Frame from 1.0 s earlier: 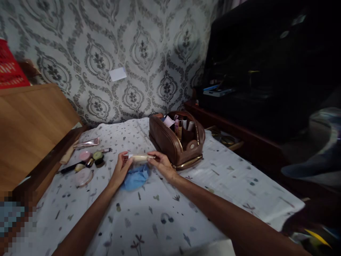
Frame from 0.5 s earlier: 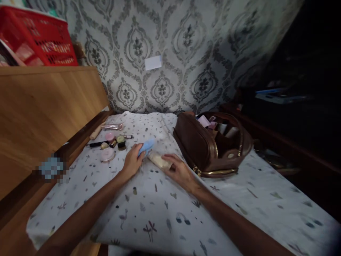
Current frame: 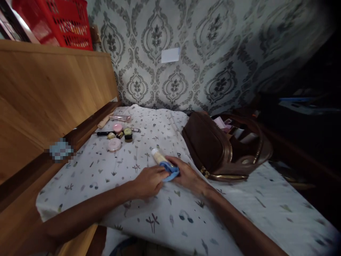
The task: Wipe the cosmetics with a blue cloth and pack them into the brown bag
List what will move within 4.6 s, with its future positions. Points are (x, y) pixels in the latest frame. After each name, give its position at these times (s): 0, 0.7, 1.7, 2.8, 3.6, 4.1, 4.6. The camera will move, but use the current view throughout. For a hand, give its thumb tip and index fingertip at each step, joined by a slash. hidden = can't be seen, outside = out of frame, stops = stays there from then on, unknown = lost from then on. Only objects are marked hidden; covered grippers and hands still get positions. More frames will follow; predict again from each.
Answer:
cream tube with white cap: (161, 159) (164, 165) (153, 146) (157, 151) (152, 155) (169, 172) (300, 185)
blue cloth: (169, 171) (149, 149) (166, 155) (141, 153) (136, 155) (154, 154) hidden
left hand: (162, 180)/(168, 179) (149, 153)/(151, 145) (155, 164)/(165, 150) (145, 144)/(145, 149) (141, 145)/(139, 153) (164, 147)/(157, 152) unknown
right hand: (170, 176)/(165, 159) (151, 151)/(155, 154) (167, 153)/(169, 154) (169, 150)/(164, 151) (163, 156)/(163, 166) (168, 168)/(159, 161) (319, 170)/(288, 155)

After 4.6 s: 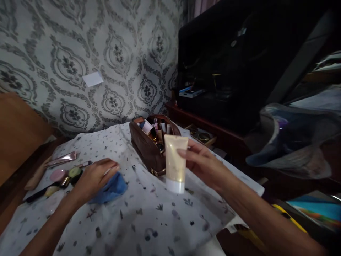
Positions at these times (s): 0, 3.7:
right hand: (175, 150)/(168, 143) (154, 141)/(145, 130)

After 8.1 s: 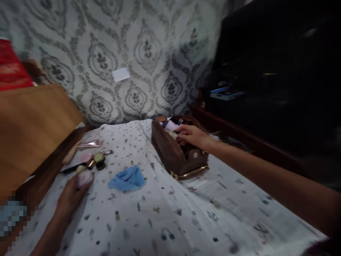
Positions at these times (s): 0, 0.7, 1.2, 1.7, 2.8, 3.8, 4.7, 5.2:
blue cloth: (127, 179) (127, 179) (127, 179) (127, 179) (127, 179) (130, 177) (88, 154) (90, 159)
round pink powder compact: hidden (112, 173) (131, 177) (139, 184) (143, 190) (133, 176) stops
right hand: (176, 139)/(174, 133) (174, 137)/(172, 137) (180, 138)/(178, 140) (181, 140)/(176, 138) (171, 138)/(167, 134) (169, 144)/(165, 141) (136, 181)/(131, 173) unknown

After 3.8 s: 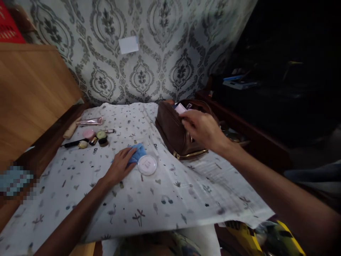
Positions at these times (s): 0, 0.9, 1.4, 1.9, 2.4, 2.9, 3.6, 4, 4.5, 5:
blue cloth: (137, 152) (94, 128) (96, 133) (72, 133) (141, 151) (140, 146) (138, 147) (135, 148) (136, 152) (126, 155)
round pink powder compact: (147, 165) (147, 165) (147, 165) (147, 165) (146, 159) (144, 154) (145, 154) (143, 155) (145, 146) (140, 153)
left hand: (134, 161)/(136, 149) (92, 134)/(94, 129) (92, 137)/(93, 132) (70, 137)/(70, 130) (135, 156)/(141, 148) (136, 151)/(140, 144) (134, 152)/(140, 141) (134, 152)/(142, 144) (134, 157)/(135, 144) (144, 165)/(143, 152)
right hand: (180, 124)/(175, 121) (141, 157)/(136, 150) unknown

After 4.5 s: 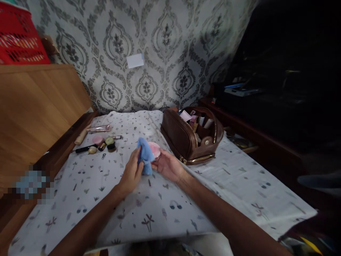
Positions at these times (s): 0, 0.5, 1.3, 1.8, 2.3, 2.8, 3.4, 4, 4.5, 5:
blue cloth: (145, 156) (136, 158) (136, 153) stops
round pink powder compact: (153, 151) (149, 158) (161, 163) (237, 184) (265, 190) (277, 161) (207, 122) (191, 133) (192, 137) (194, 136)
left hand: (143, 161)/(144, 148) (153, 168)/(151, 156) (134, 157)/(133, 147) (203, 131)/(200, 132) unknown
right hand: (157, 149)/(151, 151) (153, 151)/(149, 160) (157, 171)/(152, 154) (254, 174)/(225, 165) (284, 187)/(245, 170) (281, 161)/(260, 140) (208, 129)/(204, 119) (199, 139)/(191, 133) (196, 134)/(192, 131) (196, 115)/(189, 115)

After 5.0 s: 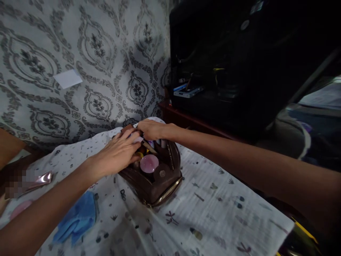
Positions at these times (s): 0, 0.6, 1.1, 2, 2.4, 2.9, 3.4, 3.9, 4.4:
blue cloth: (77, 219) (77, 219) (77, 219) (77, 219) (77, 219) (77, 219) (87, 211) (81, 209) (73, 226)
pale lilac tube: (137, 139) hidden hidden hidden hidden (128, 139) stops
left hand: (138, 156)/(138, 150) (134, 155)/(133, 146) (132, 158)/(128, 152) (134, 155)/(135, 150) (138, 154)/(138, 146) (125, 142)/(128, 137) (88, 211)/(92, 196) (83, 220)/(92, 209) (64, 218)/(69, 226)
right hand: (145, 136)/(140, 136) (144, 142)/(139, 137) (151, 137)/(148, 137) (151, 138)/(149, 138) (151, 139)/(147, 137) (147, 135)/(144, 135) (144, 191)/(158, 201) (113, 247)/(102, 233) outside/(62, 245)

